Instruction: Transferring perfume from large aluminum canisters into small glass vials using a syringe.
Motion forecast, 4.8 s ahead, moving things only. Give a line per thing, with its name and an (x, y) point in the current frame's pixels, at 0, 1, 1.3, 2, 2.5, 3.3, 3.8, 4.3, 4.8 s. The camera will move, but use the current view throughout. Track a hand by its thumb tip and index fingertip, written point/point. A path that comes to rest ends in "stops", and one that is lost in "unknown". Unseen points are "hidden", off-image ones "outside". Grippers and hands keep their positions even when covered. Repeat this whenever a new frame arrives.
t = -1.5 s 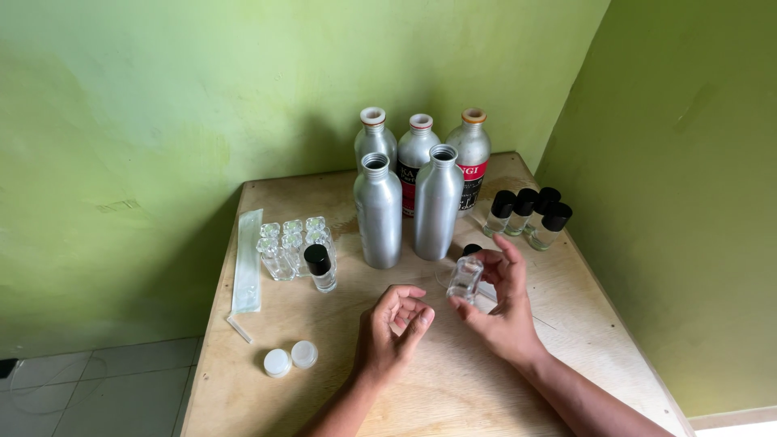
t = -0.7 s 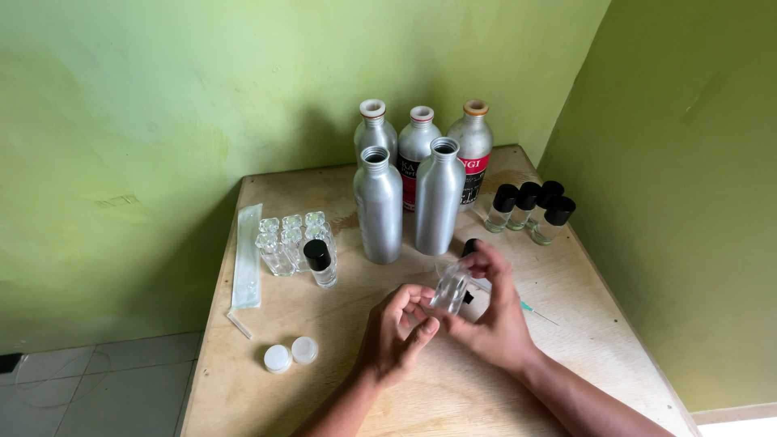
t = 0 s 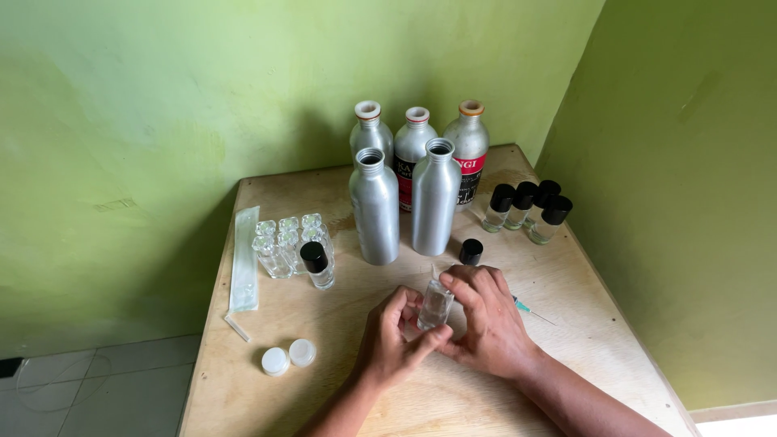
small clear glass vial without cap: (435, 305) (467, 272) (441, 304) (457, 280) (446, 311) (444, 306) (464, 274) (432, 318) (425, 309)
left hand: (446, 329)/(427, 316) (423, 313)/(426, 308) (393, 300)/(435, 307) (425, 313)/(431, 294) (432, 322)/(444, 335) (423, 312)/(452, 314) (429, 311)/(427, 283) (415, 318)/(430, 299) (426, 327)/(421, 299)
right hand: (430, 334)/(445, 276) (457, 290)/(500, 233) (436, 326)/(473, 263) (448, 302)/(497, 235) (437, 336)/(476, 285) (436, 331)/(477, 282) (455, 296)/(505, 230) (432, 343)/(452, 308) (424, 337)/(435, 306)

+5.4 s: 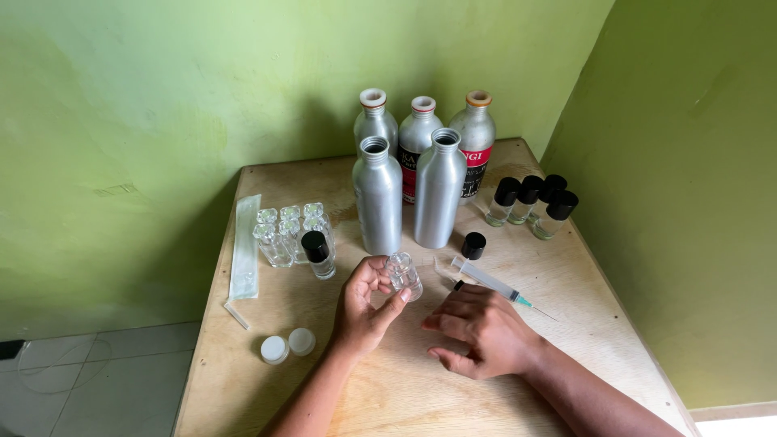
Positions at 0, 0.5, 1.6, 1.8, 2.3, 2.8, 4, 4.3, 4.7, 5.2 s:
small clear glass vial without cap: (404, 277) (405, 276) (412, 296) (410, 299) (410, 299) (410, 299) hidden hidden hidden hidden
plastic syringe with green needle hub: (488, 280) (488, 280) (489, 267) (503, 247) (555, 214) (539, 184) (691, 145) (681, 108) (637, 102) (519, 128)
plain open aluminum canister: (439, 192) (439, 192) (439, 192) (439, 192) (439, 192) (439, 192) (439, 192) (457, 189) (480, 214) (473, 208)
left hand: (407, 292)/(394, 264) (412, 291)/(400, 263) (416, 307)/(396, 275) (402, 301)/(384, 273) (388, 295)/(372, 267) (392, 289)/(362, 257) (495, 189)/(434, 135) (480, 181)/(449, 139) (502, 203)/(486, 159) (494, 203)/(476, 139)
right hand: (429, 352)/(423, 328) (426, 365)/(440, 349) (488, 282)/(491, 246) (498, 261)/(509, 219) (552, 222)/(559, 179) (565, 124)/(548, 144) outside/(760, 66) outside/(733, 54) (709, 51)/(661, 62) (514, 88)/(492, 98)

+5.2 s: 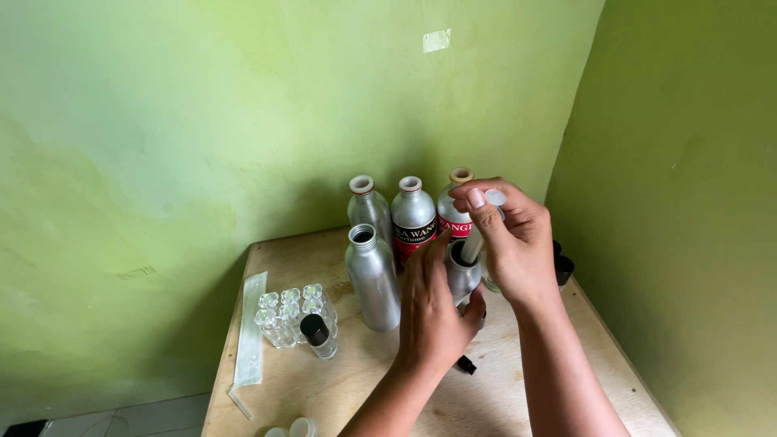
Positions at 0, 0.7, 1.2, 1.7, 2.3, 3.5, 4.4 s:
plastic syringe with green needle hub: (478, 231) (464, 233) (486, 226) (467, 230) (478, 229) (519, 227) (521, 225)
plain open aluminum canister: (463, 278) (457, 274) (459, 273) (460, 267) hidden (420, 299) (466, 265)
left hand: (472, 287)/(447, 231) (476, 252)/(462, 223) (489, 248)/(465, 224) (487, 241)/(470, 222) (482, 242)/(473, 255) (507, 251)/(485, 257) (503, 257)/(476, 244)
right hand: (471, 193)/(454, 198) (452, 203)/(441, 193) (489, 188)/(467, 176) (456, 196)/(446, 193) (472, 200)/(457, 201) (540, 177)/(525, 209) (545, 177)/(525, 210)

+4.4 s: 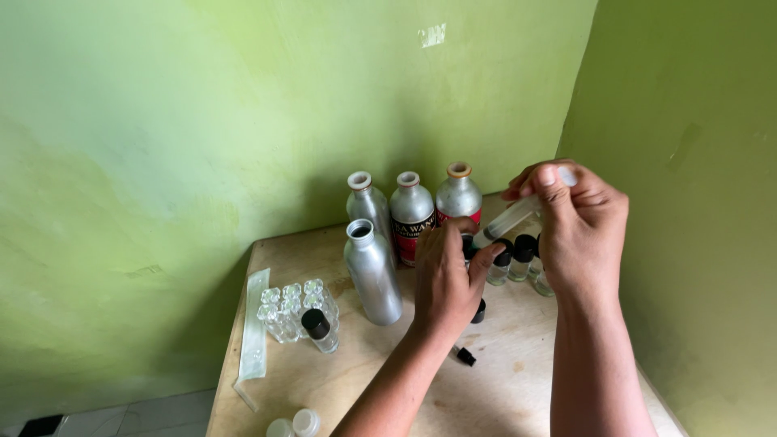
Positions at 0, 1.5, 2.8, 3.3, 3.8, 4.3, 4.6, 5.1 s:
plastic syringe with green needle hub: (516, 212) (500, 218) (523, 214) (620, 195) (639, 211) (634, 216) (618, 214) (623, 218)
plain open aluminum canister: (467, 257) hidden hidden (443, 262) (440, 269) (438, 275) (431, 266) (431, 266)
left hand: (500, 245)/(474, 234) (498, 239)/(485, 242) (513, 255)/(489, 244) (449, 252)/(442, 193) (439, 239)/(424, 190) (447, 230)/(430, 194) (419, 286)/(409, 253) (452, 282)/(437, 243)
right hand: (538, 165)/(520, 198) (509, 175)/(499, 213) (555, 155)/(533, 197) (744, 179)/(682, 174) outside/(736, 157) outside/(729, 153) (751, 171)/(694, 143) (759, 180)/(687, 148)

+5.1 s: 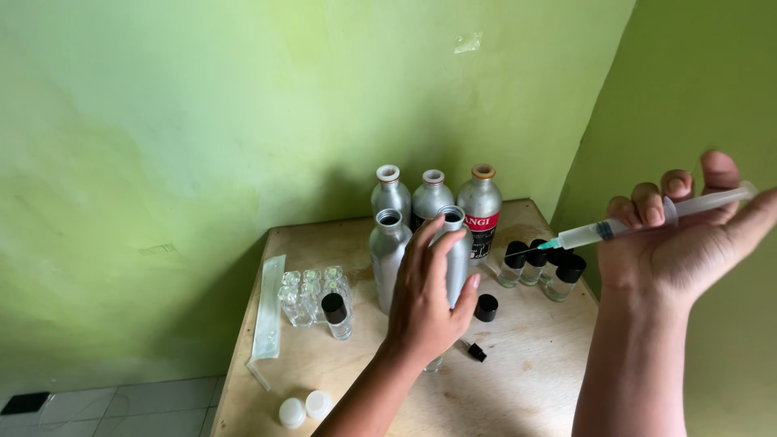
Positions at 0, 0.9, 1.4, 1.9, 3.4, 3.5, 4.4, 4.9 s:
plastic syringe with green needle hub: (643, 221) (685, 217) (640, 217) (544, 216) (540, 211) (542, 211) (556, 212) (569, 214)
plain open aluminum canister: (455, 257) (467, 257) (499, 254) (502, 266) hidden hidden (445, 282) (446, 282)
left hand: (473, 273)/(461, 234) (479, 215)/(464, 191) (534, 247)/(498, 197) (523, 251)/(518, 230) (530, 242)/(516, 224) (531, 243)/(517, 225) (530, 246)/(515, 246) (538, 245)/(521, 246)
right hand: (776, 191)/(710, 159) outside/(757, 190) outside/(670, 205) (596, 178)/(548, 192) (569, 174)/(533, 200) (572, 172)/(534, 198) (595, 174)/(558, 201) (615, 175)/(577, 203)

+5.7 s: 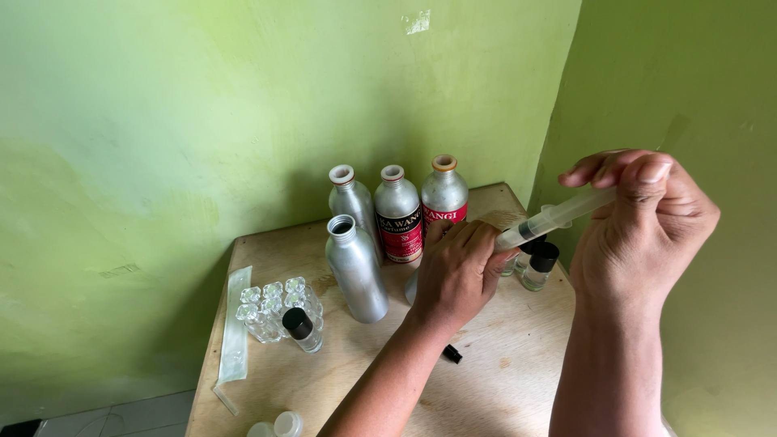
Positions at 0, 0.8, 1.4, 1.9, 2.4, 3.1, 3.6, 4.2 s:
plastic syringe with green needle hub: (561, 214) (556, 215) (525, 211) (544, 208) (570, 209) (579, 211) (542, 198) (623, 209)
plain open aluminum canister: (413, 288) (411, 287) (409, 284) (411, 285) (415, 283) (415, 285) (428, 270) (443, 252)
left hand: (512, 249)/(494, 246) (507, 251)/(489, 247) (508, 248)/(495, 225) (506, 243)/(488, 249) (516, 251)/(492, 253) (513, 252)/(493, 251) (490, 247)/(473, 253) (445, 248)/(454, 192)
right hand: (655, 160)/(604, 201) (648, 165)/(594, 186) (573, 164)/(531, 190) (624, 156)/(574, 185) (681, 151)/(623, 185) (704, 158)/(633, 180) (603, 162)/(550, 162) outside/(750, 174)

